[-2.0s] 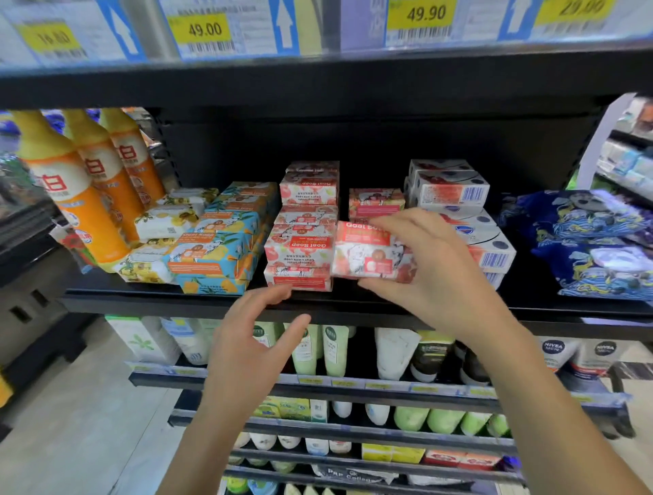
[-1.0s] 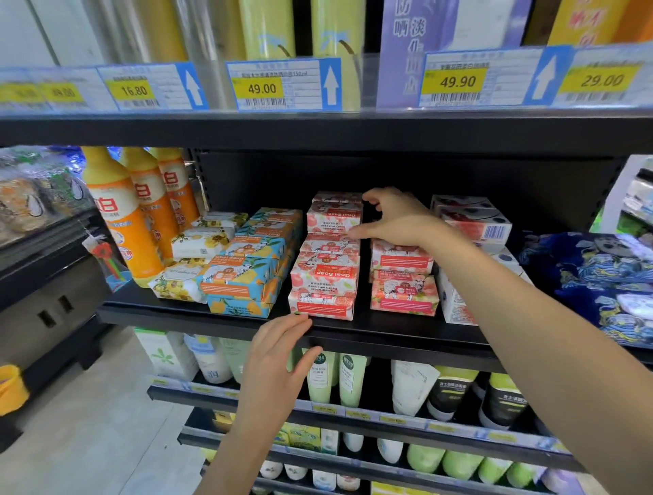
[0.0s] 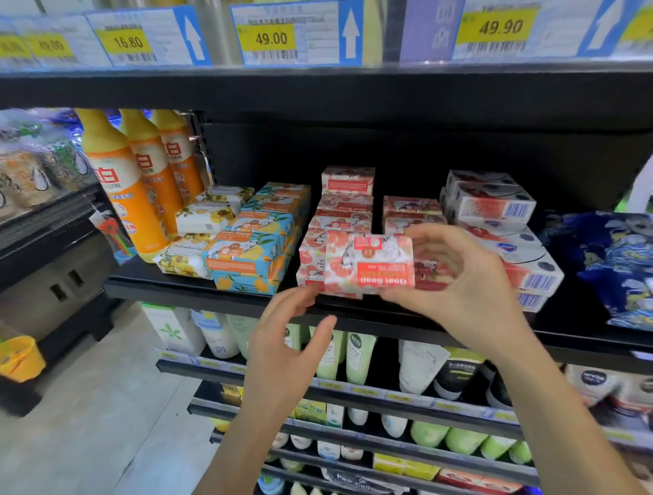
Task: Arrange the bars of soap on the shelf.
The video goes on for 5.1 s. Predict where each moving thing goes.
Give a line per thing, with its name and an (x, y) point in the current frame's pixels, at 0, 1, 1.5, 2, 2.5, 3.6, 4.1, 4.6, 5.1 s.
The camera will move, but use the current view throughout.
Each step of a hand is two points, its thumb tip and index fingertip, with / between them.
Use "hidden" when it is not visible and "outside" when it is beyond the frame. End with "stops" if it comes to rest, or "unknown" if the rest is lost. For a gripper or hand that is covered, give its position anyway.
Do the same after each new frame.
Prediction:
red and white Goat Soap bar: (369, 261) (387, 335) (400, 334) (394, 338) (401, 346) (397, 348) (401, 358) (404, 356) (402, 349)
left hand: (330, 315)/(320, 283) (359, 338)/(355, 306) (354, 322)/(372, 322) (358, 332)/(376, 330) (368, 344)/(376, 330) (369, 346)/(374, 328) (372, 355)/(370, 326) (381, 339)/(383, 331) (368, 338)/(383, 340)
right hand: (383, 301)/(402, 238) (415, 346)/(410, 316) (421, 359)/(428, 316) (419, 356)/(424, 312) (425, 344)/(409, 335) (424, 368)/(427, 309) (426, 360)/(418, 341) (425, 376)/(425, 335) (424, 379)/(428, 329)

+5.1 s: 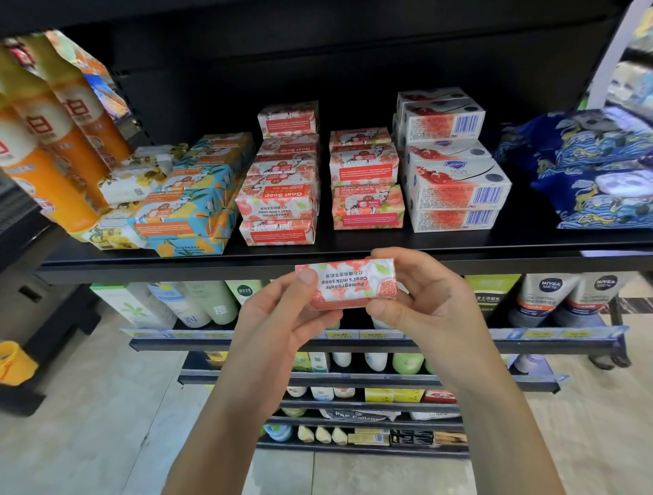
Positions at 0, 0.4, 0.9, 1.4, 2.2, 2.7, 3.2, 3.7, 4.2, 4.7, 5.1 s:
red and white Goat Soap bar: (346, 283) (348, 288) (354, 295) (343, 283) (361, 185) (359, 183) (365, 184) stops
red and white Goat Soap bar: (278, 196) (278, 196) (278, 196) (278, 196) (278, 196) (278, 196) (277, 197) (298, 229) (327, 264) (347, 273) (348, 271)
left hand: (307, 277)/(330, 278) (314, 283)/(323, 277) (323, 290)/(322, 259) (309, 288)/(311, 261) (275, 273)/(264, 248) (275, 276)/(261, 250) (276, 277)/(262, 250) (256, 249)/(249, 227) (295, 274)/(294, 249) (309, 279)/(310, 252) (302, 266)/(330, 269)
right hand: (369, 308)/(373, 259) (379, 283)/(370, 270) (368, 309)/(380, 268) (352, 316)/(371, 244) (350, 210)/(356, 147) (338, 206)/(347, 158) (282, 218)/(300, 162) (319, 266)/(314, 191) (343, 276)/(364, 220) (368, 281)/(373, 244) (369, 291)/(374, 249)

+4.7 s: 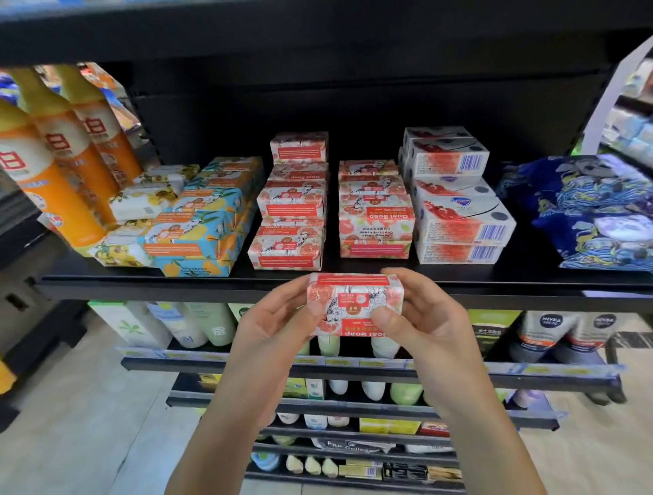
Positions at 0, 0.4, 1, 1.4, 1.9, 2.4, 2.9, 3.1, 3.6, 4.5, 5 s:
red and white Goat Soap bar: (355, 304) (357, 303) (364, 310) (380, 311) (378, 313) (354, 301) (333, 284) (324, 276) (295, 272) (262, 301) (263, 303)
left hand: (319, 309)/(319, 281) (313, 296)/(338, 299) (325, 304)/(326, 286) (342, 320)/(336, 279) (340, 312)/(350, 308) (328, 314)/(325, 293) (320, 302)/(316, 271) (302, 283)/(321, 277) (280, 285)/(299, 281) (258, 294)/(276, 279) (273, 311)/(284, 281)
right hand: (377, 314)/(381, 276) (377, 324)/(383, 282) (379, 310)/(382, 286) (390, 327)/(397, 288) (392, 354)/(399, 287) (384, 312)/(380, 284) (364, 306)/(373, 272) (365, 306)/(369, 268) (339, 308)/(351, 262) (316, 331)/(346, 275) (299, 350)/(343, 262)

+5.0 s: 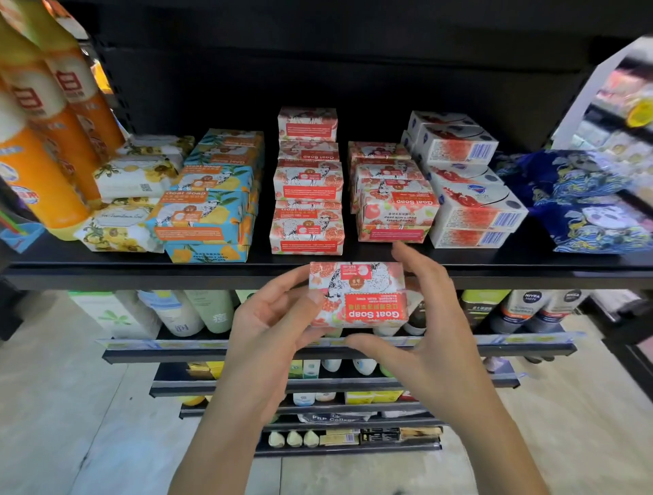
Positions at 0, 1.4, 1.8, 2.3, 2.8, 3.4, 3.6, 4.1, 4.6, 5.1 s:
red and white Goat Soap bar: (358, 294) (401, 250) stops
red and white Goat Soap bar: (308, 180) (308, 180) (307, 181) (316, 174) (334, 278) (340, 297) (345, 300) (351, 299) (352, 303) (357, 313)
left hand: (321, 298)/(320, 267) (286, 285)/(276, 263) (287, 282)/(277, 261) (286, 284)/(278, 260) (304, 287)/(295, 262) (316, 305)/(305, 277) (316, 316)/(310, 277) (313, 300)/(318, 295) (320, 314)/(315, 292) (327, 319)/(313, 279)
right hand: (350, 336)/(387, 248) (322, 205)/(332, 144) (316, 202)/(324, 148) (329, 207)/(333, 147) (345, 313)/(350, 250) (368, 314)/(373, 279) (361, 313)/(369, 271) (375, 326)/(377, 277) (381, 303)/(373, 288) (374, 329)/(380, 286)

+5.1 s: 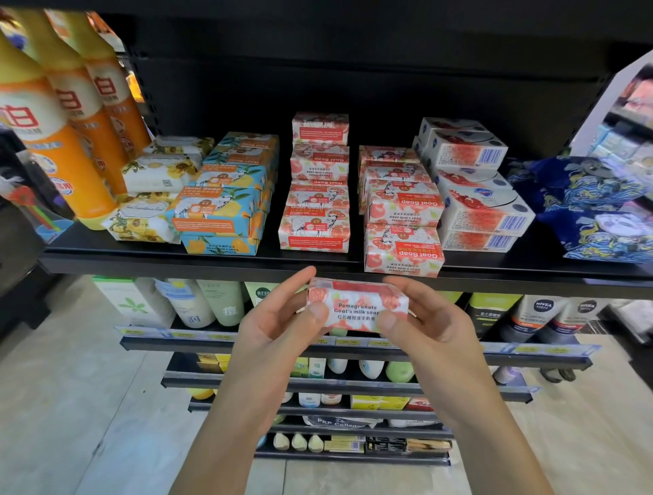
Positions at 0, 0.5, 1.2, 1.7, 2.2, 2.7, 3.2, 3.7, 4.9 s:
red and white Goat Soap bar: (357, 306) (354, 309) (357, 319) (354, 320) (351, 317) (354, 320) (357, 306) (365, 298) (412, 226)
left hand: (327, 309)/(317, 273) (325, 304)/(333, 293) (326, 328)/(324, 290) (317, 313)/(332, 310) (324, 319)/(326, 300) (332, 335)/(320, 282) (321, 322)/(319, 281) (332, 312)/(320, 267) (285, 282)/(280, 258)
right hand: (373, 322)/(382, 283) (375, 342)/(386, 277) (384, 323)/(381, 292) (378, 343)/(382, 296) (387, 315)/(371, 299) (379, 335)/(382, 290) (382, 341)/(387, 275) (353, 333)/(371, 262) (386, 245)/(405, 188)

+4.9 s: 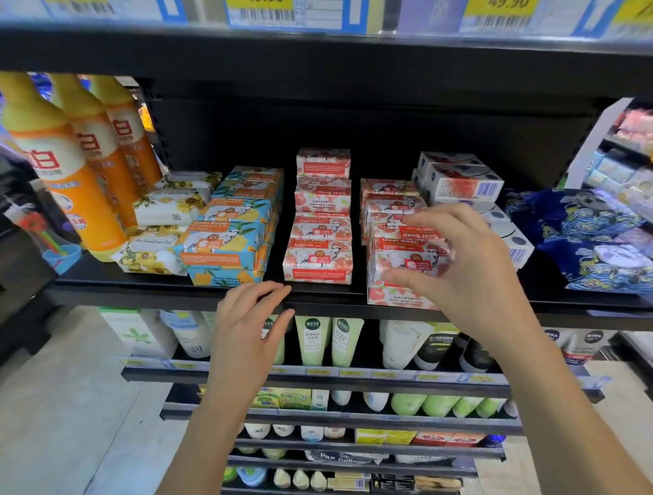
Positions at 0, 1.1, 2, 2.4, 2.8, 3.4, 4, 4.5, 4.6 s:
red and white Goat Soap bar: (318, 261) (309, 257) (327, 332) (338, 344) (342, 338) (340, 340) (343, 352) stops
left hand: (287, 313)/(283, 289) (284, 310)/(283, 288) (297, 334)/(297, 312) (310, 348)/(304, 316) (298, 323)/(310, 325) (303, 338)/(311, 316) (315, 344)/(311, 307) (300, 346)/(319, 336) (309, 343)/(318, 333)
right hand: (386, 279)/(404, 223) (325, 273)/(330, 237) (333, 367)/(355, 283) (362, 352)/(358, 322) (365, 365)/(366, 321) (371, 350)/(365, 319) (361, 363)/(363, 321) (362, 380)/(368, 308) (363, 366)/(371, 304)

